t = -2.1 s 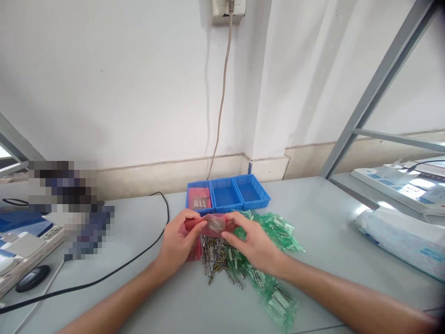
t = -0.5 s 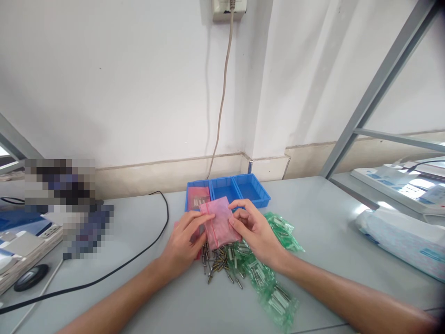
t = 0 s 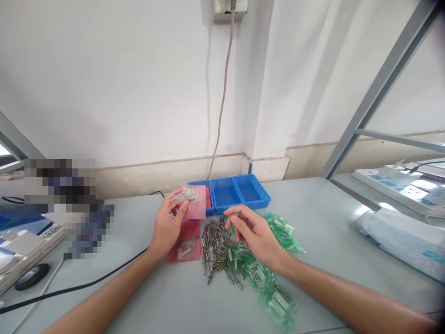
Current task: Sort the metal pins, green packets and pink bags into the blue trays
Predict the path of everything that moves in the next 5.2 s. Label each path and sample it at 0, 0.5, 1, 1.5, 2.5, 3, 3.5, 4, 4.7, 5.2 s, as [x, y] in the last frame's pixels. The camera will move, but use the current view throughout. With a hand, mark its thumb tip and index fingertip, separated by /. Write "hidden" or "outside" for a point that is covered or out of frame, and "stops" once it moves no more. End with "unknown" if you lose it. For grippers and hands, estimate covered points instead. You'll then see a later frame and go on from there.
pink bag of small parts: [193, 201] [199, 194] stops
pink bag of small parts: [186, 243] [186, 243] [186, 243] [186, 243] [190, 244] [203, 237] [215, 234] [220, 222] [223, 223] [214, 216]
left hand: [188, 202]/[183, 195] [195, 208]/[198, 198] [198, 211]/[199, 201] [199, 214]/[199, 212] [185, 224]/[181, 224] [201, 227]/[202, 227] [206, 226]/[205, 215] [212, 225]/[214, 229] [211, 225]/[212, 238] [206, 222]/[205, 234]
right hand: [232, 216]/[226, 216] [231, 218]/[225, 219] [229, 225]/[222, 226] [226, 232]/[220, 236] [226, 230]/[220, 233] [225, 235]/[218, 225] [223, 228]/[230, 241] [228, 218]/[225, 226] [229, 217]/[227, 226] [231, 219]/[232, 214]

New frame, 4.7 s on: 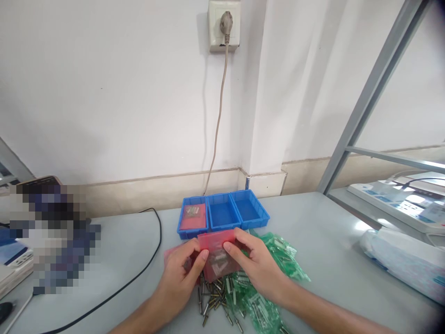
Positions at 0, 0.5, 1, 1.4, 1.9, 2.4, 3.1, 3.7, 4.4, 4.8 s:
pink bag of small parts: [218, 254] [210, 245] [211, 243] [217, 249] [222, 245] [219, 252] [217, 255] [212, 249] [214, 247] [220, 241]
left hand: [206, 251]/[207, 265] [201, 246]/[199, 260] [209, 262]/[215, 262] [205, 263]/[221, 255] [197, 252]/[217, 244] [205, 256]/[214, 249] [195, 253]/[211, 239] [207, 254]/[209, 257] [208, 264]/[213, 259] [200, 257]/[217, 248]
right hand: [226, 241]/[223, 251] [228, 242]/[229, 237] [219, 264]/[213, 258] [223, 249]/[218, 251] [230, 231]/[223, 238] [228, 234]/[228, 243] [225, 242]/[225, 229] [225, 243]/[229, 251] [218, 264]/[214, 249] [226, 241]/[217, 240]

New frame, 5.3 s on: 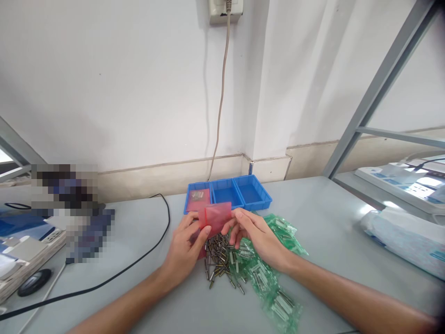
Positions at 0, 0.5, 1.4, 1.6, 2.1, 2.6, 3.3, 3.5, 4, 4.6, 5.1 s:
pink bag of small parts: [216, 219] [225, 236] [197, 198] stops
pink bag of small parts: [201, 251] [201, 251] [201, 251] [201, 251] [201, 251] [201, 251] [201, 251] [190, 248] stops
left hand: [207, 227]/[214, 228] [210, 243]/[213, 247] [193, 210]/[192, 195] [195, 210]/[195, 198] [190, 206]/[195, 204] [197, 213]/[199, 204] [197, 230]/[190, 234] [192, 229]/[180, 232] [190, 229]/[180, 228] [190, 230]/[183, 228] [188, 228]/[182, 231]
right hand: [234, 211]/[228, 229] [229, 215]/[238, 231] [231, 215]/[231, 228] [230, 215]/[231, 228] [229, 217]/[230, 230] [229, 220]/[230, 231] [229, 218]/[230, 230] [229, 218]/[231, 230] [230, 218]/[230, 229] [230, 217]/[230, 228] [230, 214]/[230, 225]

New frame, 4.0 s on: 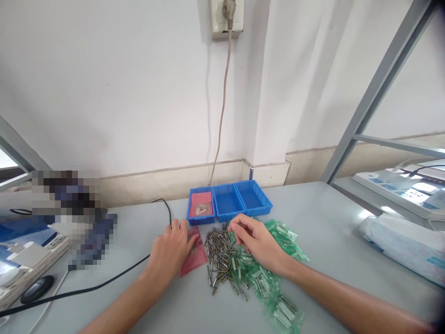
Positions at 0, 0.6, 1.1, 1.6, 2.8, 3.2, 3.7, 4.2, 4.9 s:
pink bag of small parts: [194, 253] [194, 253] [195, 254] [206, 243] [217, 229] [223, 230] [226, 228] stops
left hand: [192, 234]/[183, 233] [192, 235]/[185, 233] [190, 233]/[185, 237] [196, 221]/[192, 235] [211, 233]/[211, 238] [213, 234]/[213, 239] [212, 238]/[214, 225] [207, 236]/[212, 233] [208, 237]/[217, 235]
right hand: [232, 224]/[233, 235] [232, 223]/[232, 233] [232, 220]/[232, 231] [228, 228]/[228, 235] [231, 223]/[232, 231] [235, 220]/[232, 226] [235, 219]/[236, 209] [237, 219]/[235, 213] [240, 216]/[234, 209]

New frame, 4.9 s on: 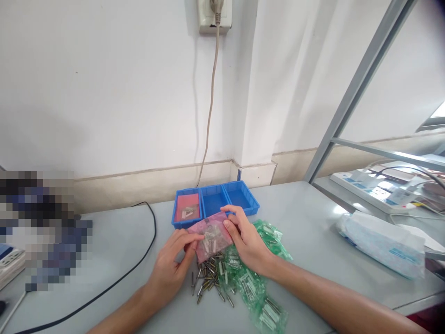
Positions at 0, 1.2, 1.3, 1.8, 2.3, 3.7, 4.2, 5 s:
left hand: [193, 243]/[203, 240] [204, 243]/[203, 229] [204, 241]/[203, 234] [191, 240]/[201, 229] [213, 256]/[210, 235] [198, 238]/[201, 250] [197, 249]/[209, 236] [194, 237]/[202, 230]
right hand: [227, 220]/[221, 212] [225, 217]/[219, 213] [224, 218]/[219, 217] [223, 221]/[223, 223] [219, 234]/[212, 236] [219, 223]/[221, 227] [222, 221]/[218, 227] [221, 221]/[217, 223]

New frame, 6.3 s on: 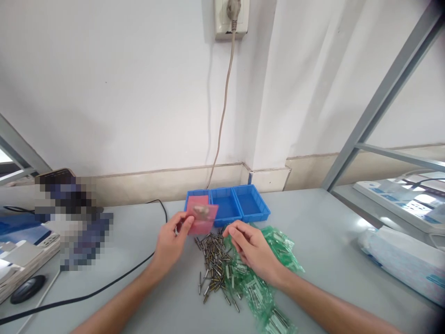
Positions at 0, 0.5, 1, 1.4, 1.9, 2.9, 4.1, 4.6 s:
pink bag of small parts: [202, 218] [199, 207] stops
pile of metal pins: [216, 264] [216, 264] [211, 268] [214, 272] [213, 269] [213, 269] [214, 260] [218, 254]
single metal pin: hidden hidden hidden hidden hidden [237, 216] [239, 204] [238, 205]
left hand: [192, 217]/[195, 219] [195, 220]/[195, 203] [200, 229]/[202, 216] [219, 268]/[219, 242] [211, 247]/[215, 243] [211, 248]/[216, 244] [219, 266]/[224, 247] [214, 252]/[221, 247]
right hand: [229, 227]/[226, 239] [228, 234]/[226, 243] [220, 258]/[219, 257] [227, 238]/[224, 244] [229, 229]/[225, 223] [235, 216]/[233, 222] [240, 210]/[242, 215] [240, 210]/[239, 216]

